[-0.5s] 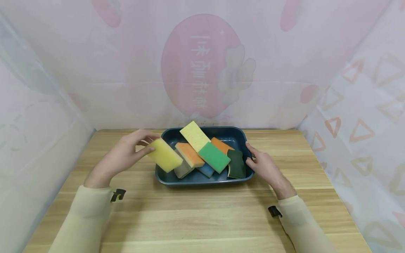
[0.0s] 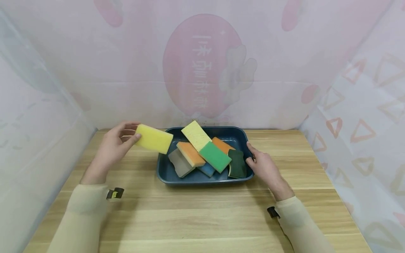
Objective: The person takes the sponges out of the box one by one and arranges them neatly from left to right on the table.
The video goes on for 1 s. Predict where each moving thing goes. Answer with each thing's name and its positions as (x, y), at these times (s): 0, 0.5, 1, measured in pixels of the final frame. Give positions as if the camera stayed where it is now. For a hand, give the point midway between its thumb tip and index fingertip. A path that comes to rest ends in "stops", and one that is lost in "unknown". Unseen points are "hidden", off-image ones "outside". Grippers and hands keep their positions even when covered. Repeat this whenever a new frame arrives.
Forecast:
bright yellow sponge: (154, 139) (137, 134) (129, 136)
left hand: (135, 129) (119, 125) (110, 128)

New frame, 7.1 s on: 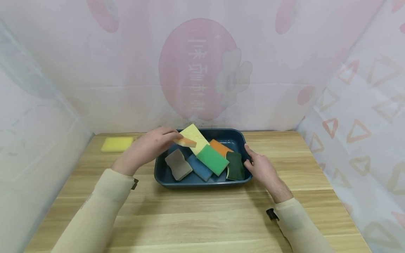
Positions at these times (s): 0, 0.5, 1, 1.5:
orange sponge: (184, 141) (170, 130) (156, 123) (150, 127)
left hand: (172, 143) (159, 131) (146, 125) (143, 128)

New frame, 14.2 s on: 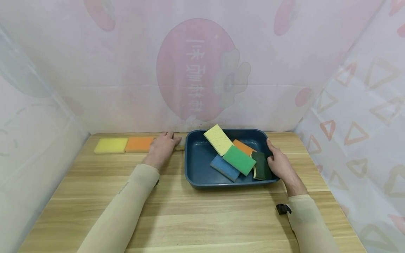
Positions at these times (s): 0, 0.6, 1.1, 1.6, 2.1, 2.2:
gray and yellow wavy sponge: (179, 145) (177, 143) (174, 142) (170, 143) (166, 144) (166, 144)
left hand: (172, 141) (173, 147) (170, 147) (176, 141) (195, 141) (198, 142)

